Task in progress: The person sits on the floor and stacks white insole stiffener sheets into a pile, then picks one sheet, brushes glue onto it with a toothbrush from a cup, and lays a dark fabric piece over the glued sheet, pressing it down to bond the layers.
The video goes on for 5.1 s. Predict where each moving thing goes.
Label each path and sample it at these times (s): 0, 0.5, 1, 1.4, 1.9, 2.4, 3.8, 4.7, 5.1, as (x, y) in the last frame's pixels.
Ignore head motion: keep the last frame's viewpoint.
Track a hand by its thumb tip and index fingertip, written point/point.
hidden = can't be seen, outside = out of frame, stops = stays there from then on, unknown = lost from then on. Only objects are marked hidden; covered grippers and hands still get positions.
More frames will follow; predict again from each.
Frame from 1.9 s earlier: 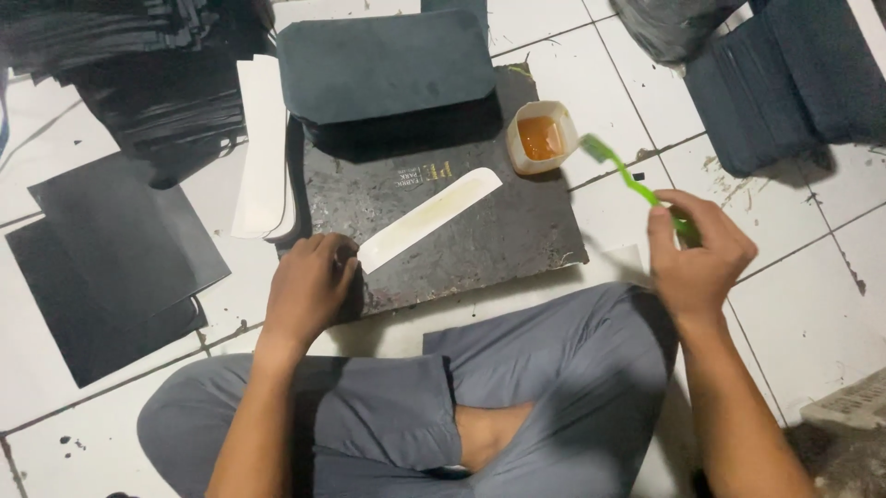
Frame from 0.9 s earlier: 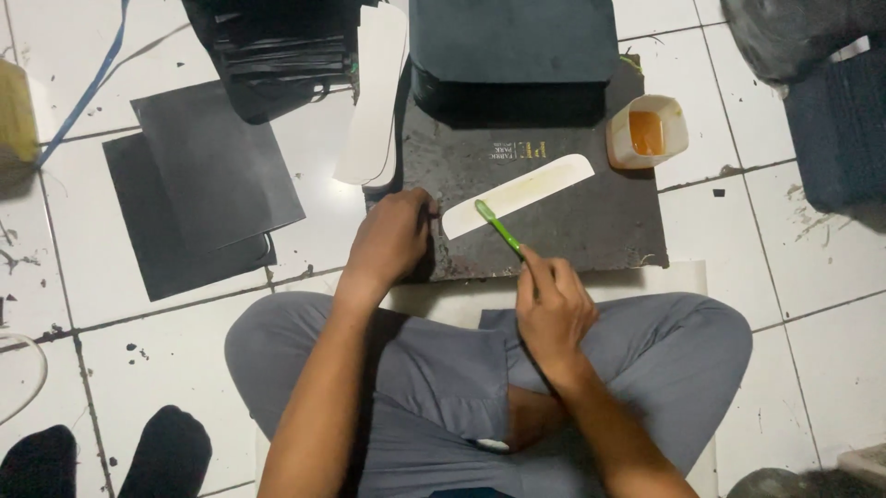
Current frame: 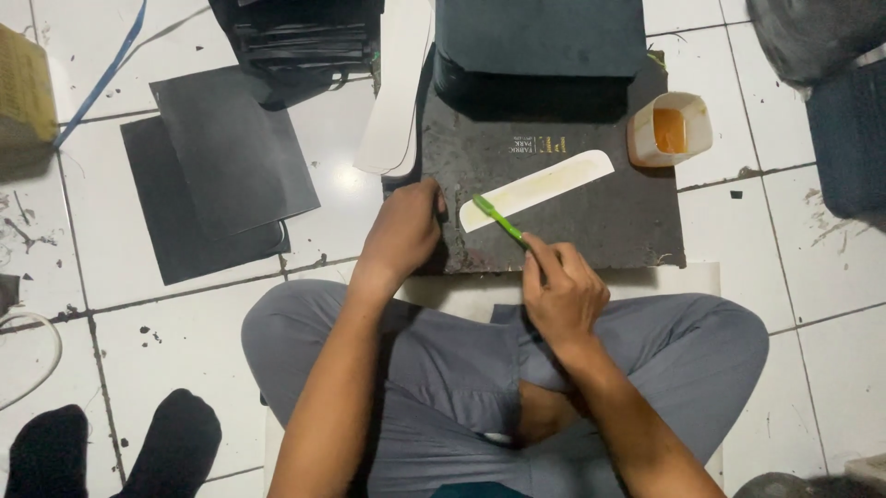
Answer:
green toothbrush: (514, 234) (522, 245) (515, 248) (581, 228) (518, 232) (548, 217) (757, 140) (642, 199) (649, 208)
left hand: (423, 212)/(438, 212) (427, 210)/(437, 209) (448, 219)/(438, 212) stops
right hand: (533, 252)/(527, 239) (545, 265)/(536, 253) (535, 270)/(526, 257) (599, 250)/(593, 238) (537, 251)/(527, 238) (566, 236)/(558, 224) (793, 156)/(787, 141) (660, 216)/(657, 202) (670, 225)/(661, 219)

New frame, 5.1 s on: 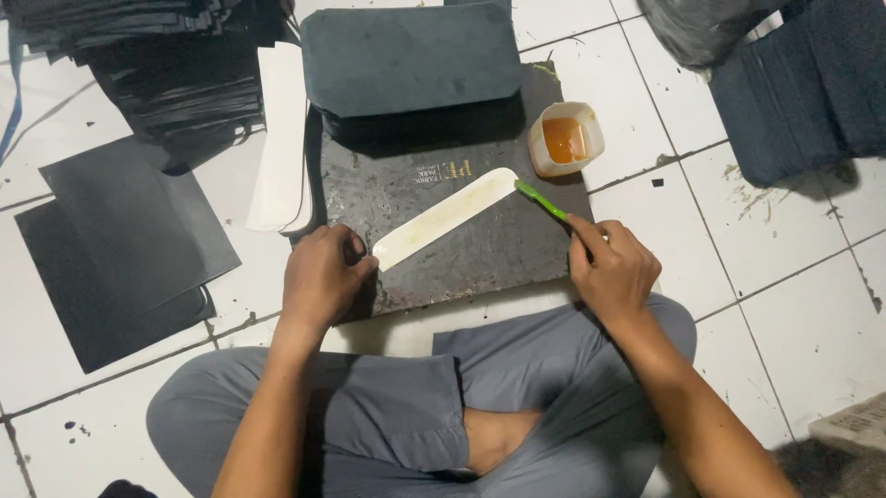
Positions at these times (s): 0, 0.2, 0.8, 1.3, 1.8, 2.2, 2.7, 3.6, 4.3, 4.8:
green toothbrush: (561, 214) (561, 212) (552, 207) (535, 220) (560, 217) (598, 174) (578, 191) (572, 209) stops
white stiffener strip: (446, 219) (446, 219) (446, 219) (446, 219) (446, 219) (446, 219) (446, 219) (440, 211) (442, 212) (396, 207)
left hand: (373, 264)/(355, 258) (375, 265)/(355, 258) (375, 265)/(355, 257) (375, 265)/(356, 258) (376, 263)/(356, 253) (377, 263)/(364, 240) (376, 265)/(365, 241) (373, 269)/(365, 246) (378, 258)/(375, 232) (326, 254)/(317, 234)
right hand: (582, 228)/(572, 223) (579, 226)/(571, 219) (571, 222)/(561, 215) (553, 238)/(547, 229) (576, 236)/(573, 226) (603, 199)/(610, 186) (578, 217)/(587, 210) (512, 211)/(517, 187) (512, 202)/(510, 181) (423, 106)/(419, 92)

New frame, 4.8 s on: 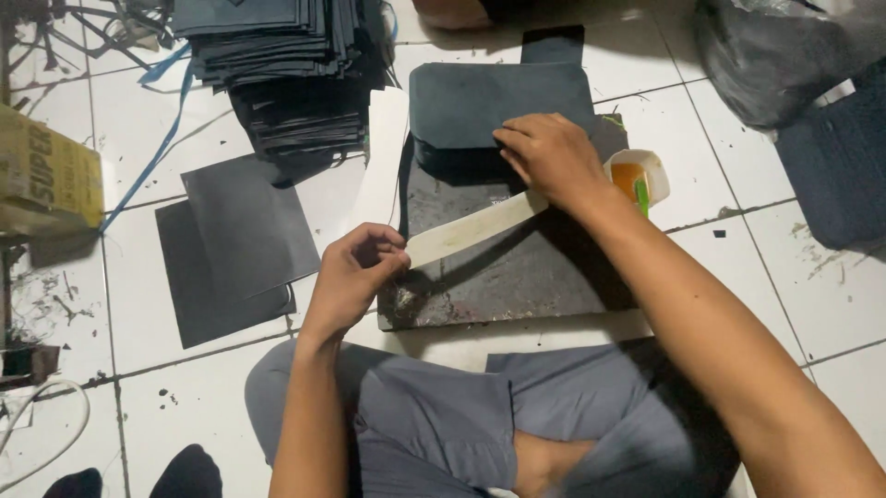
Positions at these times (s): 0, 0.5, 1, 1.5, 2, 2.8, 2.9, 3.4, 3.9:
white stiffener strip: (475, 228) (463, 240) (418, 320) (422, 292) (570, 236) (494, 315) (452, 304) (515, 247) (514, 250)
dark rounded fabric piece: (501, 104) (495, 99) (525, 200) (506, 258) stops
left hand: (412, 262)/(406, 245) (386, 270)/(381, 256) (313, 323)/(301, 304) (317, 310)/(300, 290) (465, 272)/(445, 260) (496, 282)/(484, 268) (459, 261)/(454, 253) (419, 252)/(419, 258) (424, 261)/(424, 266)
right hand: (504, 148)/(502, 137) (512, 122)/(501, 122) (520, 238)/(517, 236) (506, 307)/(505, 307) (523, 280)/(508, 283) (522, 291)/(516, 294) (548, 280)/(541, 282) (597, 264)/(591, 266) (594, 264)/(588, 268)

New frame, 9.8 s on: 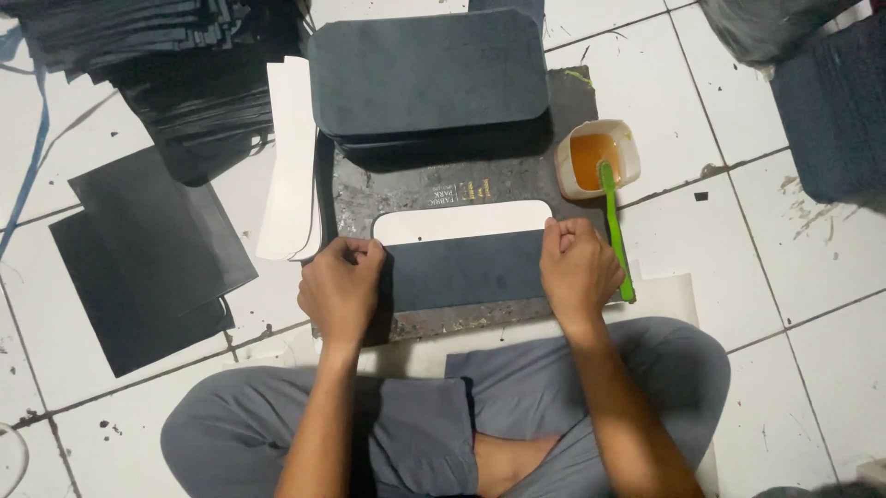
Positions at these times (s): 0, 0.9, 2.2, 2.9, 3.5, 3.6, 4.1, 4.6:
right hand: (550, 225)/(560, 238) (555, 224)/(565, 238) (552, 224)/(564, 239) (552, 226)/(563, 239) (550, 230)/(556, 240) (549, 230)/(553, 239) (553, 234)/(553, 242) (566, 237)/(558, 244)

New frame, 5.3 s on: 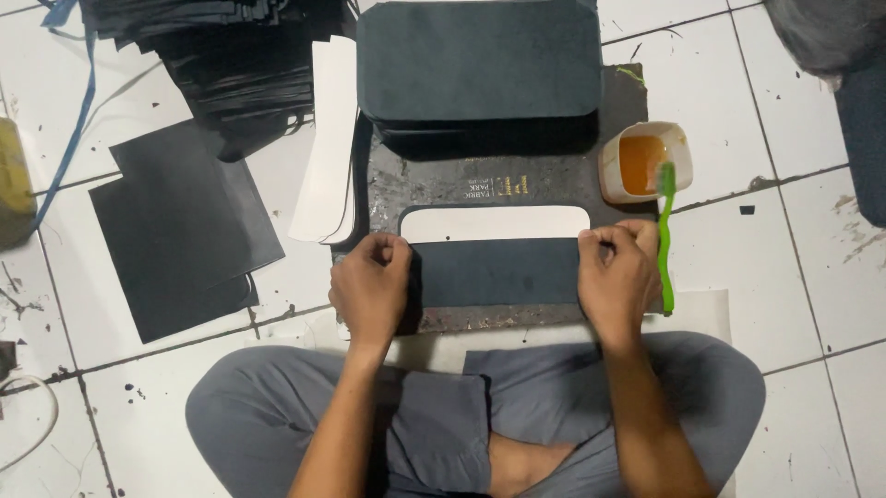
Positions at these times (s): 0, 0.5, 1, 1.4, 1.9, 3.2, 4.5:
left hand: (396, 246)/(400, 250) (393, 243)/(398, 253) (392, 246)/(396, 256) (392, 247)/(395, 258) (393, 248)/(397, 259) (397, 247)/(392, 255) (480, 281)/(453, 228)
right hand: (586, 233)/(593, 243) (585, 235)/(593, 245) (584, 236)/(593, 247) (585, 235)/(593, 247) (584, 236)/(592, 249) (579, 231)/(596, 250) (478, 276)/(498, 217)

